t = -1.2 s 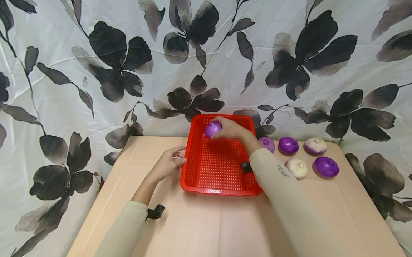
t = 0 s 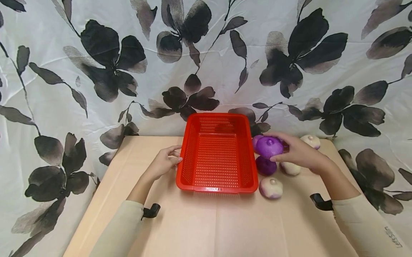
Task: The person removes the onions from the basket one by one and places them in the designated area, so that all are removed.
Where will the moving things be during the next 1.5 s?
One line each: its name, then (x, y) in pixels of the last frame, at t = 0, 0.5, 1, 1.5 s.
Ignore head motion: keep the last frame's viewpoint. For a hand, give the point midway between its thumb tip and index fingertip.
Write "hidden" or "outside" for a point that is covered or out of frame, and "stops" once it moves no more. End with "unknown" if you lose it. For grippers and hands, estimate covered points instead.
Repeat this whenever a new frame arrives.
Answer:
purple onion: (270, 148) (294, 167) (305, 184) (300, 189)
right hand: (267, 148) (292, 168) (305, 184) (301, 188)

